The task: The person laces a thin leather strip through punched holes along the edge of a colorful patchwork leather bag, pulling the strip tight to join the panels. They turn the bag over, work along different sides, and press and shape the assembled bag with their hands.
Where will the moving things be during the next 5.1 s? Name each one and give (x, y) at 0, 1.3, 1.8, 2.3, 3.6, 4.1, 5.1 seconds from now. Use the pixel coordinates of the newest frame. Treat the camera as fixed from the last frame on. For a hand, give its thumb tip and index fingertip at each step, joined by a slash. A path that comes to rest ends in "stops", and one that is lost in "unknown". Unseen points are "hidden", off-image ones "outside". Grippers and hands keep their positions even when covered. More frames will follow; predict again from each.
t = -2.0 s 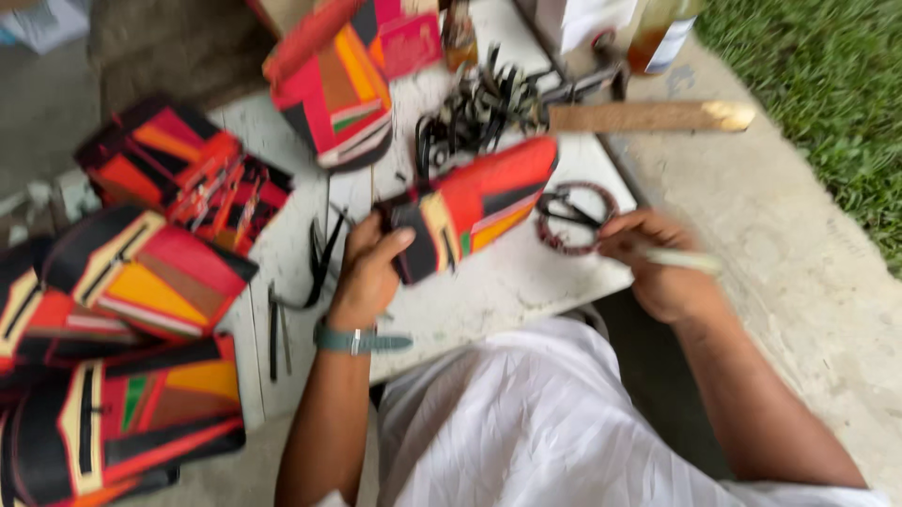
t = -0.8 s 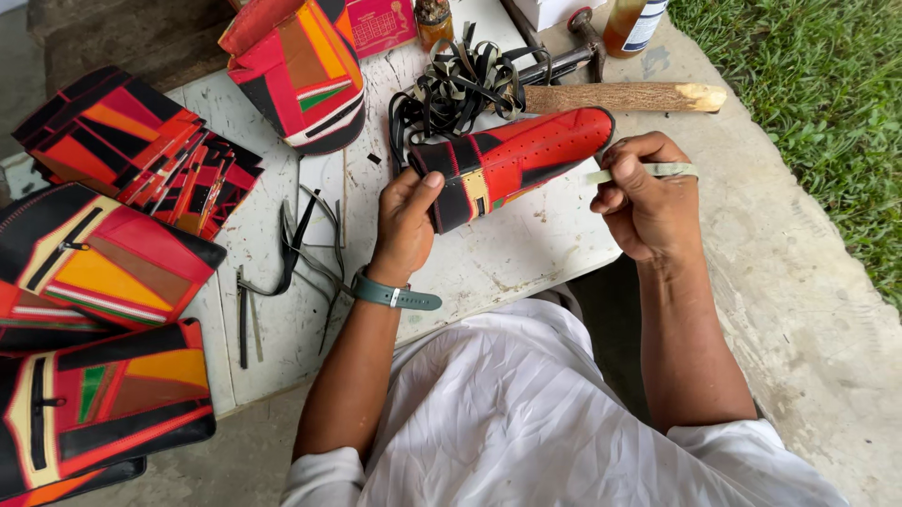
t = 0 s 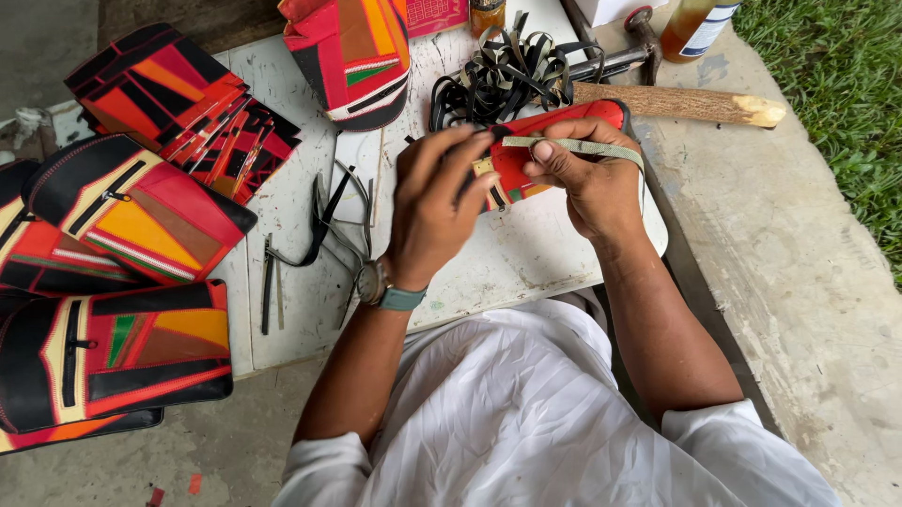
patchwork leather bag with punched edges: (528, 155) (552, 146) (541, 151) (566, 149) (586, 156) (581, 156) (557, 160)
long black leather strip with pale underside: (581, 146) (590, 154) (584, 152) (605, 178) (616, 188) (607, 192) (608, 161)
left hand: (487, 178)/(480, 142) (529, 140)/(527, 139) (422, 185)/(404, 182) (487, 169)/(495, 176) (505, 181)/(523, 196) (486, 182)/(514, 195) (505, 203)/(501, 211)
right hand: (545, 146)/(551, 136) (543, 161)/(543, 148) (543, 164)/(546, 147) (555, 188)/(558, 189) (568, 192)/(582, 184) (560, 194)/(576, 188) (617, 155)/(637, 146)

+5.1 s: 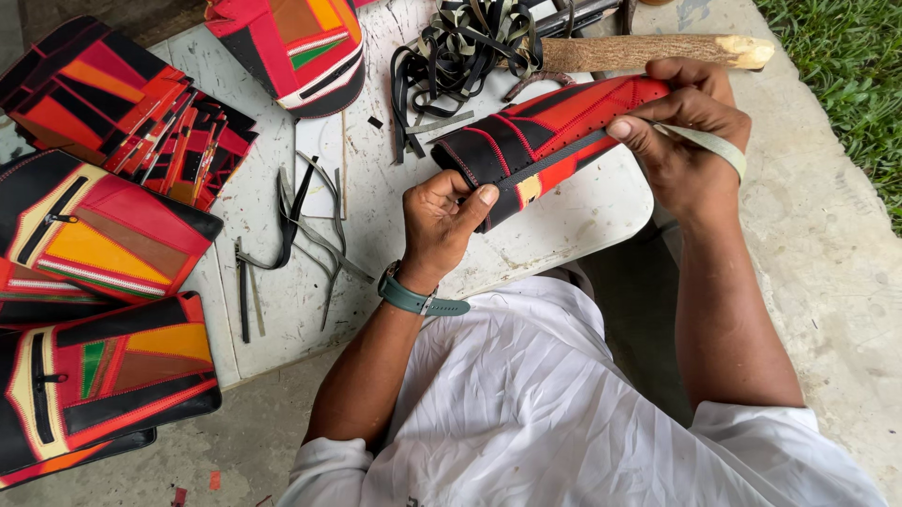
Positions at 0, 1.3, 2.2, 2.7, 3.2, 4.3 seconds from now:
long black leather strip with pale underside: (599, 138) (567, 144) stops
left hand: (490, 193)/(486, 201) (488, 192)/(486, 200) (528, 145)/(520, 153) (529, 165)/(542, 149) (538, 164)/(527, 166) (535, 156)/(535, 155)
right hand: (608, 131)/(629, 118) (572, 138)/(589, 123) (560, 140)/(577, 121) (565, 142)/(582, 124) stops

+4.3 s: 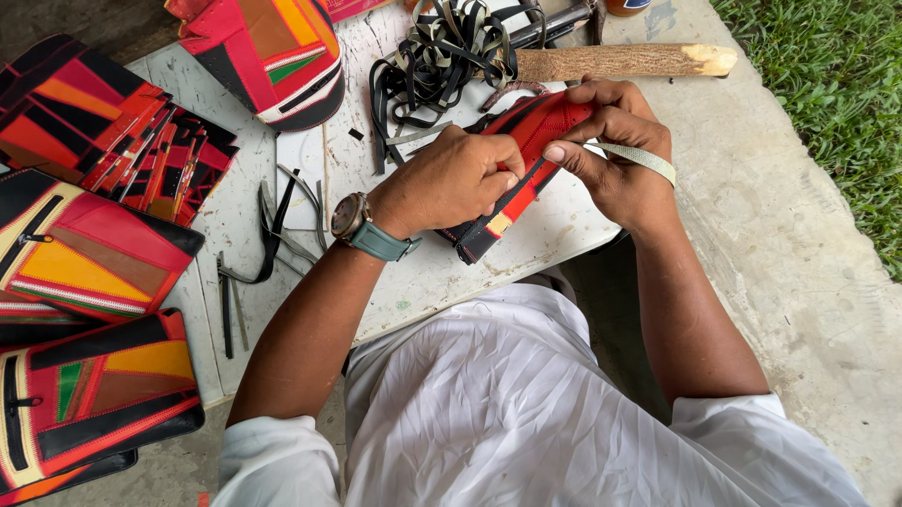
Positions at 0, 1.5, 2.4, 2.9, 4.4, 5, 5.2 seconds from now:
patchwork leather bag with punched edges: (521, 162) (504, 158) (493, 171) (505, 138) (478, 209) (490, 218) (466, 211)
long black leather strip with pale underside: (540, 162) (542, 150) (523, 160) (529, 119) (542, 181) (552, 184) (542, 174)
left hand: (512, 171)/(513, 170) (486, 204)/(488, 189) (446, 271)/(480, 203) (496, 200)/(499, 185) (440, 271)/(451, 231) (436, 312)/(452, 249) (461, 234)/(464, 187)
right hand: (545, 157)/(560, 142) (552, 141)/(571, 121) (528, 142)/(568, 124) (532, 228)/(527, 193) (593, 149)/(599, 146) (590, 143)/(607, 143) (574, 150)/(590, 151)

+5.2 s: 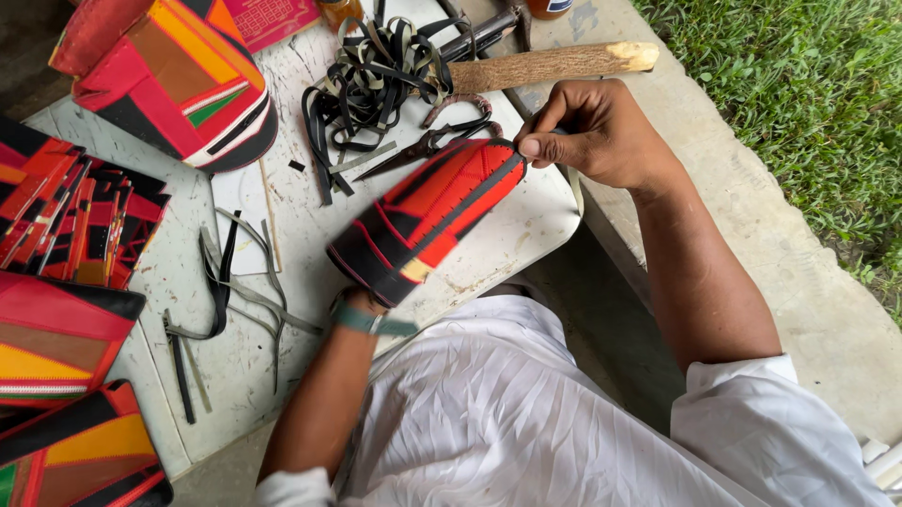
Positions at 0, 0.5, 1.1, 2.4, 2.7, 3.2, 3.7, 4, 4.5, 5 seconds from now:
patchwork leather bag with punched edges: (430, 218) (448, 249) (448, 274) (480, 194) (490, 170) (511, 197) (504, 183) (501, 188) (495, 176) (495, 177)
long black leather strip with pale underside: (500, 172) (514, 201) (522, 238) (520, 140) (520, 141) (550, 209) (559, 236) (542, 215) (526, 228) (521, 191)
left hand: (428, 242)/(425, 194) (501, 205)/(510, 156) (483, 226)/(492, 185) (487, 172)/(507, 157) (399, 182)/(401, 173) (497, 224)/(476, 171) (493, 232)/(486, 198) (495, 234)/(474, 203) (475, 230)/(450, 195) (484, 235)/(456, 197)
right hand: (528, 144)/(544, 144) (585, 81)/(582, 66) (553, 94)/(518, 15) (542, 200)/(534, 109) (530, 178)/(538, 124) (598, 210)/(573, 160) (615, 256)/(620, 247) (599, 213)/(610, 192) (584, 248)/(596, 235) (550, 176)/(560, 171)

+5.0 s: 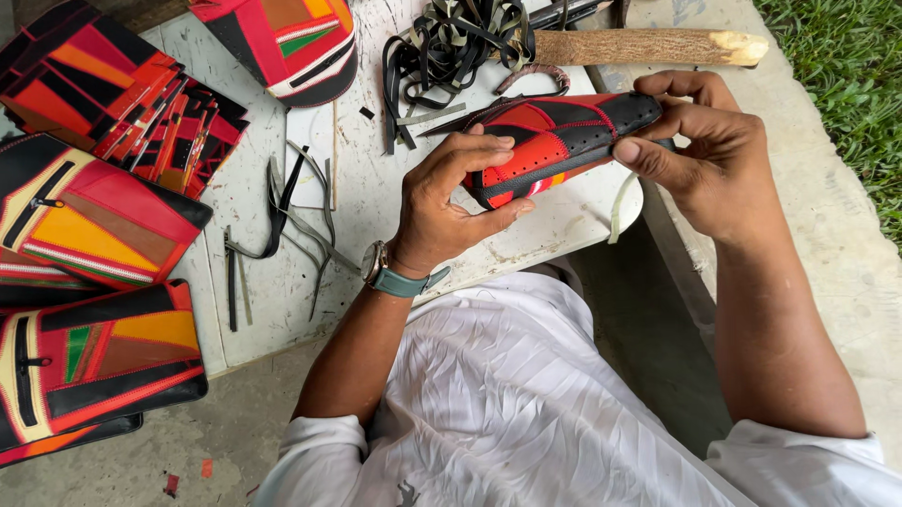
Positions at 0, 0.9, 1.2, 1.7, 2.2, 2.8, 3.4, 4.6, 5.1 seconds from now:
patchwork leather bag with punched edges: (552, 141) (533, 142) (528, 143) (497, 133) (508, 125) (512, 126) (517, 131) (505, 165) (501, 168)
long black leather strip with pale underside: (578, 162) (561, 155) (555, 155) (509, 141) (576, 116) (588, 119) (575, 116) (530, 179) (520, 183)
left hand: (528, 204)/(506, 155) (480, 179)/(473, 155) (478, 182)/(474, 159) (481, 148)/(463, 101) (492, 123)/(481, 82) (492, 128)/(482, 87) (469, 133)/(476, 98) (479, 238)/(454, 194) (459, 221)/(440, 196)
right hand: (615, 150)/(627, 147) (580, 154)/(593, 140) (572, 150)/(588, 139) (523, 139)/(542, 133) (634, 116)/(653, 109) (639, 112)/(659, 111) (607, 115)/(625, 118) (560, 170)/(575, 156) (547, 173)/(561, 166)

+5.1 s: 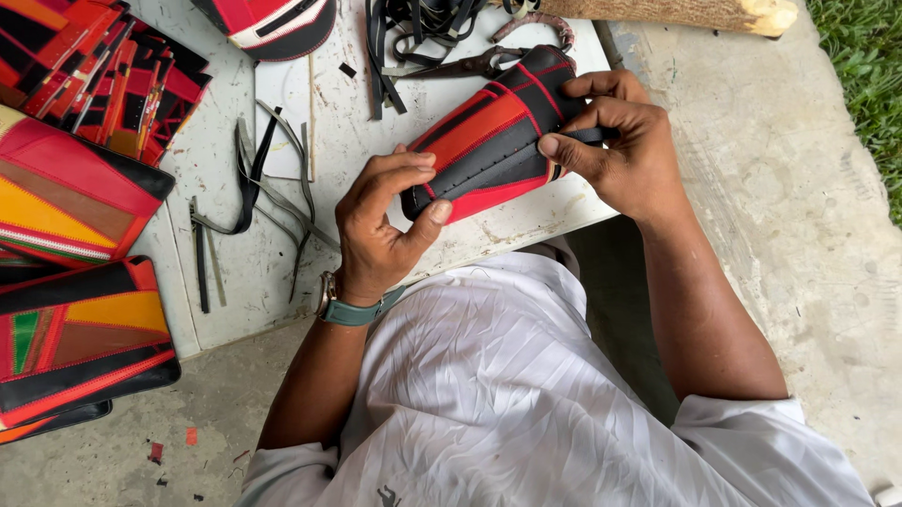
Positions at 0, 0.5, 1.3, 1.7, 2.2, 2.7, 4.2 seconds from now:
patchwork leather bag with punched edges: (493, 141) (483, 142) (422, 123) (406, 116) (412, 122) (409, 119) (462, 89)
long black leather strip with pale underside: (514, 159) (499, 164) (448, 149) (447, 117) (451, 121) (446, 121) (482, 124)
scissors with cloth-wrapped handles: (486, 62) (486, 62) (486, 62) (486, 62) (486, 62) (486, 62) (595, 109)
left hand: (446, 201)/(425, 172) (430, 195)/(416, 170) (422, 161)/(395, 89) (399, 139)/(382, 68) (402, 145)/(382, 73) (399, 141)/(384, 71) (505, 64)/(527, 40)
right hand: (544, 147)/(559, 140) (525, 154)/(549, 150) (471, 145)/(486, 131) (501, 104)/(514, 104) (499, 102)/(513, 103) (477, 109)/(488, 70) (611, 153)/(612, 121)

